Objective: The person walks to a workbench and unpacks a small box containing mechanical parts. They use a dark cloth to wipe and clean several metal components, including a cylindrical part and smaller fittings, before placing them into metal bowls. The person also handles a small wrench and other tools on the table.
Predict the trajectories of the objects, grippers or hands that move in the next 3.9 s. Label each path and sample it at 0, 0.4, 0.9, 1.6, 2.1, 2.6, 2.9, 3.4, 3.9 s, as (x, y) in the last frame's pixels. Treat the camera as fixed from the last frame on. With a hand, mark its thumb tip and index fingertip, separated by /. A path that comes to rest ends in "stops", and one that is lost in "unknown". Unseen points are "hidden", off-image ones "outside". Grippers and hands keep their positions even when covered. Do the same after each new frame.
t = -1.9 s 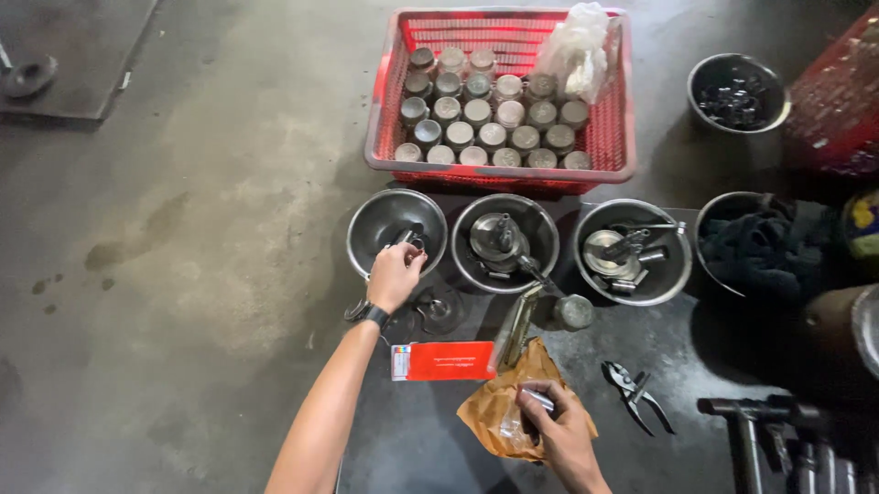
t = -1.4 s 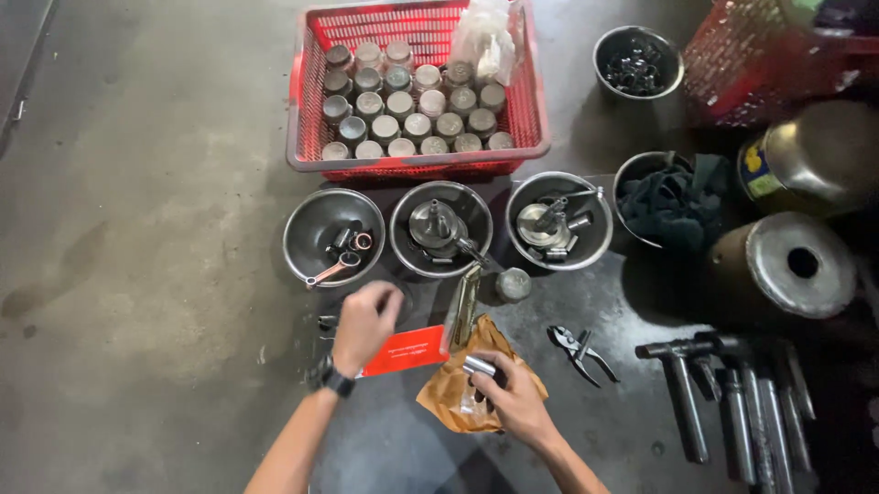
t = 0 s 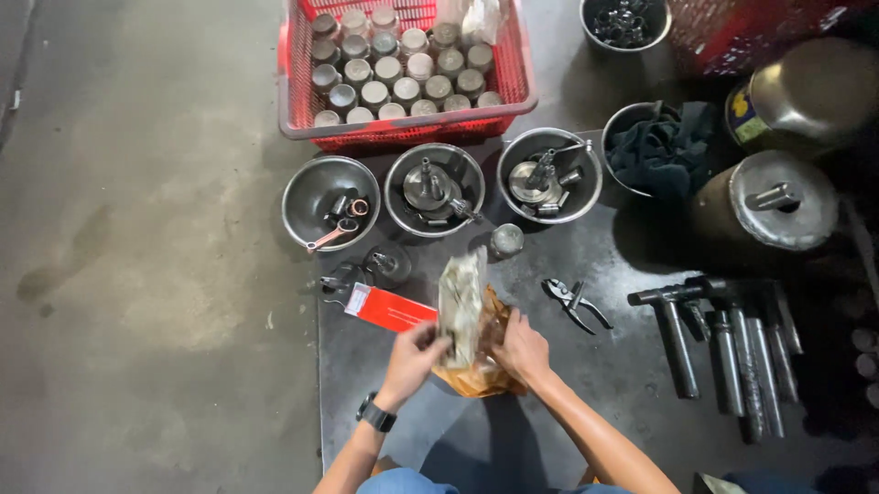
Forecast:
brown wrapping paper: (486, 360) (505, 366) (457, 386) (484, 315) (472, 300) (439, 310) (444, 306) (482, 362) (481, 377)
clear printed plastic bag: (461, 305) (500, 352) (423, 396) (440, 327) (431, 312) (417, 289) (420, 290) hidden hidden
left hand: (448, 341)/(452, 332) (484, 367)/(470, 340) (422, 379)/(433, 369) (452, 327)/(461, 312) (454, 318)/(454, 308) (453, 313)/(465, 302) (437, 308)/(467, 295) (482, 354)/(497, 343) (482, 359)/(490, 341)
right hand: (488, 342)/(512, 311) (510, 340)/(502, 328) (468, 323)/(467, 308) (462, 340)/(469, 328) (460, 345)/(462, 327) (458, 377)/(451, 323) (456, 367)/(453, 317) (488, 343)/(478, 327) (484, 362)/(474, 336)

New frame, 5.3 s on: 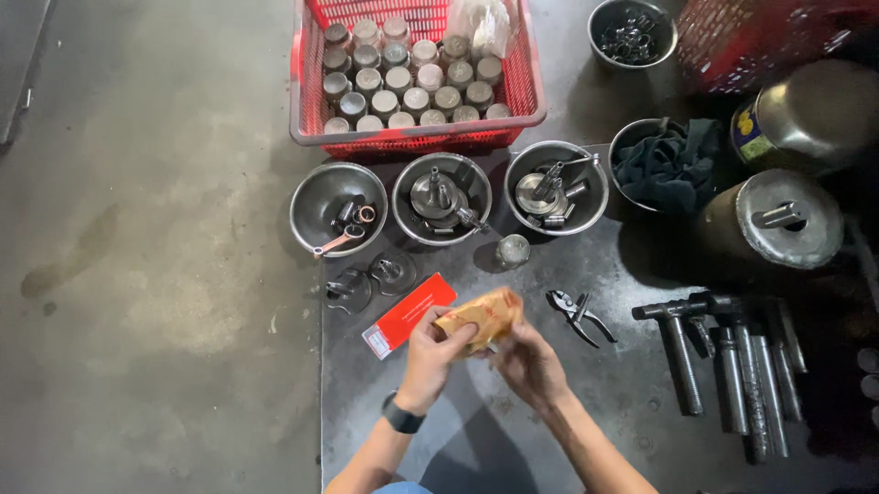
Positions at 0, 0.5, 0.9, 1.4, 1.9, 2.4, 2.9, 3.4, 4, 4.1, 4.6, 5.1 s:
red cardboard box: (408, 314) (408, 314) (450, 333) (482, 319) (488, 364) (504, 374) (486, 369) (492, 342) outside outside hidden hidden
brown wrapping paper: (481, 320) (537, 325) (536, 349) (562, 352) (503, 327) (507, 366) (512, 332) hidden hidden hidden hidden hidden
shiny steel cylindrical pin: (776, 214) (776, 214) (776, 214) (776, 214) (776, 214) (776, 214) (776, 214) (776, 214) (776, 214) (776, 214) (787, 206) (646, 247)
left hand: (470, 327)/(464, 315) (448, 331)/(424, 293) (446, 347)/(433, 300) (481, 352)/(462, 301) (477, 381)/(475, 363) (490, 409)/(488, 376) (492, 379)/(492, 359) (490, 362)/(492, 335) (441, 348)/(428, 309) (432, 351)/(421, 315) (418, 352)/(412, 330) (475, 370)/(474, 354)
right hand: (512, 336)/(487, 312) (545, 323)/(542, 306) (535, 351)/(531, 338) (561, 349)/(558, 337) (500, 341)/(494, 323) (510, 383)/(507, 369) (509, 346)/(514, 311) (525, 333)/(540, 305) outside outside (797, 191)/(821, 188) (637, 257)/(646, 242)

